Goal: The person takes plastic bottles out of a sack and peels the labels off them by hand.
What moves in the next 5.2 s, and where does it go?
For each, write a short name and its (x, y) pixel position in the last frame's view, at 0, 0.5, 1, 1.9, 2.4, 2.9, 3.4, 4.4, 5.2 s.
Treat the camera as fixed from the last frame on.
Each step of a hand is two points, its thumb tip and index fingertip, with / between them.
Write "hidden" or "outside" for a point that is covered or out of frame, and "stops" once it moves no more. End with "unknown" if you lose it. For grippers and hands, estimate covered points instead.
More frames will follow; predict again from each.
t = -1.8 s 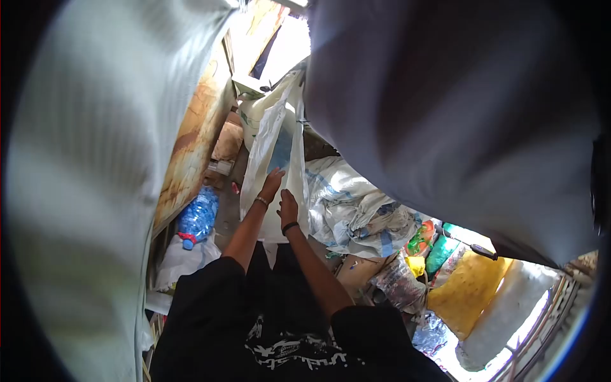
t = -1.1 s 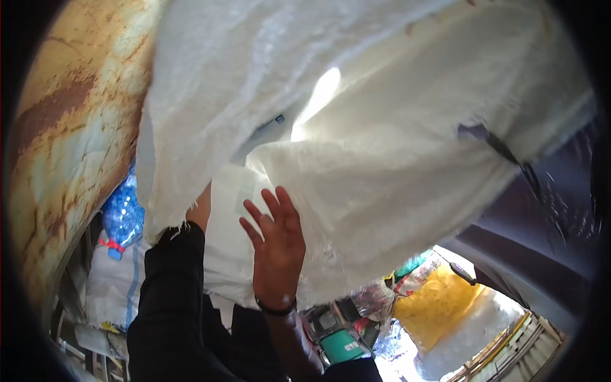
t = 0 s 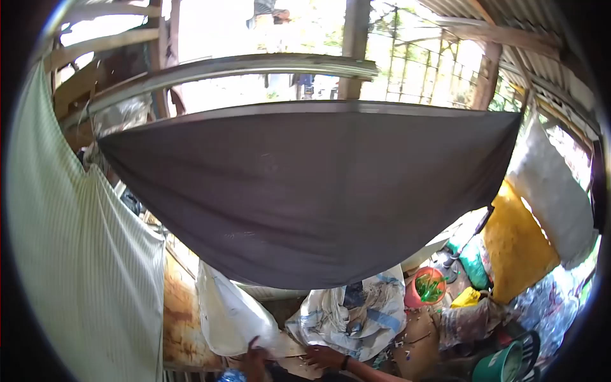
clear plastic bottle: (270, 342) (328, 310) (289, 300) (283, 283) (272, 286) (294, 294) (339, 300) (330, 309) (276, 312)
left hand: (269, 348)/(257, 335) (327, 338)/(334, 327) (294, 338)/(305, 334) (287, 328)/(291, 320) (279, 324)/(281, 316) (302, 325)/(312, 316) (352, 325)/(351, 314) (342, 324)/(340, 316) (280, 306)/(286, 303)
right hand: (314, 351)/(304, 353) (346, 345)/(338, 340) (301, 343)/(299, 341) (264, 337)/(291, 316) (262, 333)/(285, 312) (294, 335)/(310, 323) (336, 342)/(345, 333) (327, 346)/(333, 332) (268, 331)/(280, 311)

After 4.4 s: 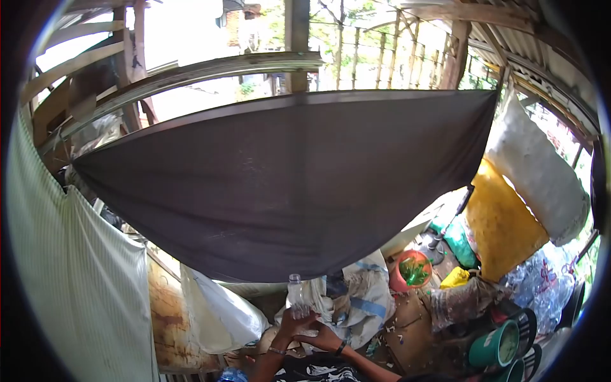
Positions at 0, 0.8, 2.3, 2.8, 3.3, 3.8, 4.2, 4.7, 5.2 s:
clear plastic bottle: (299, 302) (247, 307) (310, 287) (325, 293) (319, 295) (281, 283) (254, 274) (243, 283) (263, 289)
left hand: (313, 316)/(311, 308) (250, 301)/(256, 298) (302, 289)/(307, 297) (325, 303)/(329, 311) (313, 308)/(315, 317) (269, 295)/(277, 310) (254, 310)/(257, 318) (232, 304)/(235, 317) (249, 315)/(252, 321)
right hand: (298, 339)/(305, 324) (241, 326)/(250, 306) (319, 297)/(316, 303) (341, 293)/(333, 308) (339, 297)/(333, 308) (298, 299)/(294, 316) (266, 295)/(268, 306) (245, 319)/(253, 316) (257, 311)/(256, 320)

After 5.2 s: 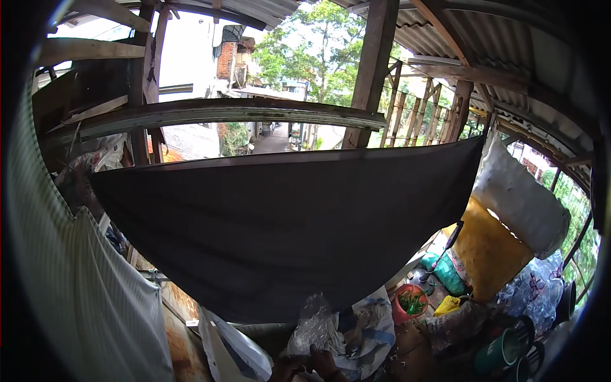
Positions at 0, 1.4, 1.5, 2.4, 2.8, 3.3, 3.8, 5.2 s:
clear plastic bottle: (313, 327) (397, 316) (402, 315) (353, 330) (289, 347) (282, 351) (327, 343) (371, 331)
left hand: (302, 353)/(303, 359) (393, 338)/(390, 338) (396, 336)/(393, 336) (348, 338)/(347, 337) (283, 346)/(287, 348) (275, 338)/(274, 336) (317, 325)/(314, 324) (367, 319)/(369, 329)
right hand: (310, 349)/(307, 357) (402, 333)/(402, 333) (405, 333)/(404, 334) (355, 344)/(350, 346) (297, 340)/(291, 342) (290, 338)/(288, 338) (335, 326)/(330, 328) (381, 311)/(372, 323)

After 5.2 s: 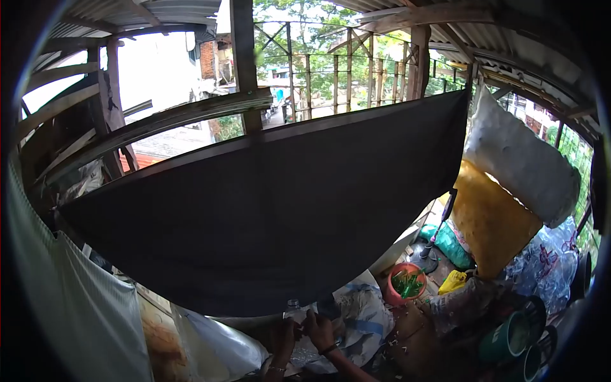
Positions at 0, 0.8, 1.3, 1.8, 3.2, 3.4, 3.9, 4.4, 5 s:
clear plastic bottle: (299, 332) (239, 325) (223, 324) (256, 317) (324, 298) (332, 299) (325, 312) (278, 328) (248, 333)
left hand: (292, 320)/(300, 330) (228, 327)/(238, 333) (218, 336)/(229, 343) (243, 334)/(248, 345) (320, 327)/(310, 321) (326, 324)/(307, 314) (308, 329)/(299, 320) (288, 333)/(283, 324) (250, 341)/(248, 333)
right hand: (309, 312)/(304, 324) (256, 335)/(262, 334) (239, 340)/(243, 347) (263, 339)/(260, 346) (324, 334)/(316, 332) (324, 337)/(319, 332) (322, 345)/(317, 341) (279, 362)/(288, 338) (250, 364)/(257, 354)

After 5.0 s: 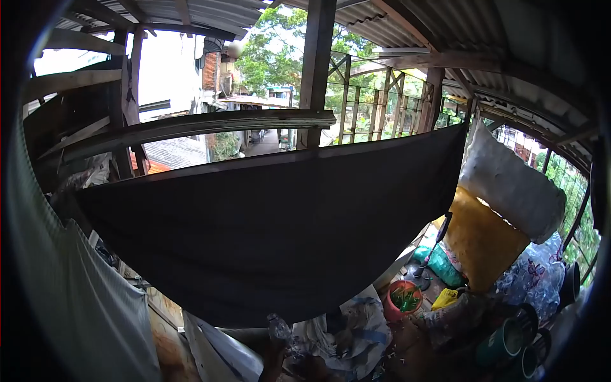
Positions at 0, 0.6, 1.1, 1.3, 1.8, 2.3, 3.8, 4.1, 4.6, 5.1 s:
clear plastic bottle: (285, 338) (257, 360) (266, 352) (278, 347) (303, 344) (322, 332) (279, 330) (281, 338) (268, 342) (265, 335)
left hand: (289, 345)/(285, 338) (235, 340)/(246, 341) (258, 341)/(266, 342) (265, 335)/(278, 333) (277, 323)/(290, 321) (299, 316)/(314, 313) (283, 333)/(288, 331) (293, 343)/(286, 341) (280, 355)/(275, 356) (261, 350)/(263, 350)
right hand: (289, 368)/(294, 359) (260, 377)/(270, 355) (260, 370)/(270, 347) (276, 363)/(284, 347) (300, 354)/(308, 339) (325, 349)/(331, 344) (293, 359)/(295, 344) (280, 360)/(284, 349) (269, 365)/(272, 359) (257, 374)/(254, 372)

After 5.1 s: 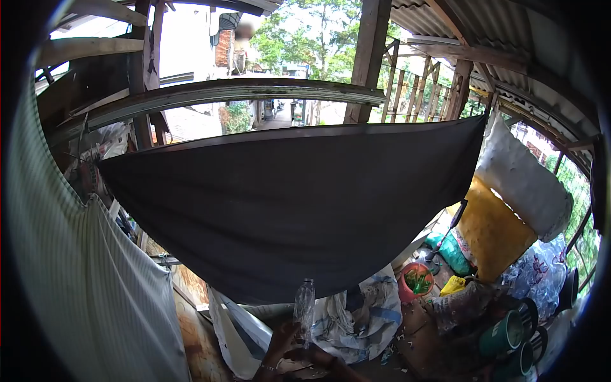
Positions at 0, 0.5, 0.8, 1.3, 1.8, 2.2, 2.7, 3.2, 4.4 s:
clear plastic bottle: (304, 310) (321, 299) (346, 292) (370, 288) (379, 289) (364, 289) (307, 322) (282, 324) (306, 325)
left hand: (300, 326)/(301, 327) (329, 323)/(331, 328) (348, 308)/(349, 314) (375, 302)/(373, 306) (382, 308)/(378, 311) (359, 310)/(356, 311) (306, 312)/(314, 310) (277, 317)/(289, 314) (310, 330)/(300, 323)
right hand: (294, 352)/(290, 350) (335, 332)/(337, 332) (362, 314)/(360, 318) (380, 312)/(389, 301) (384, 320)/(389, 302) (360, 321)/(353, 318) (316, 345)/(323, 332) (285, 354)/(308, 327) (312, 325)/(312, 324)

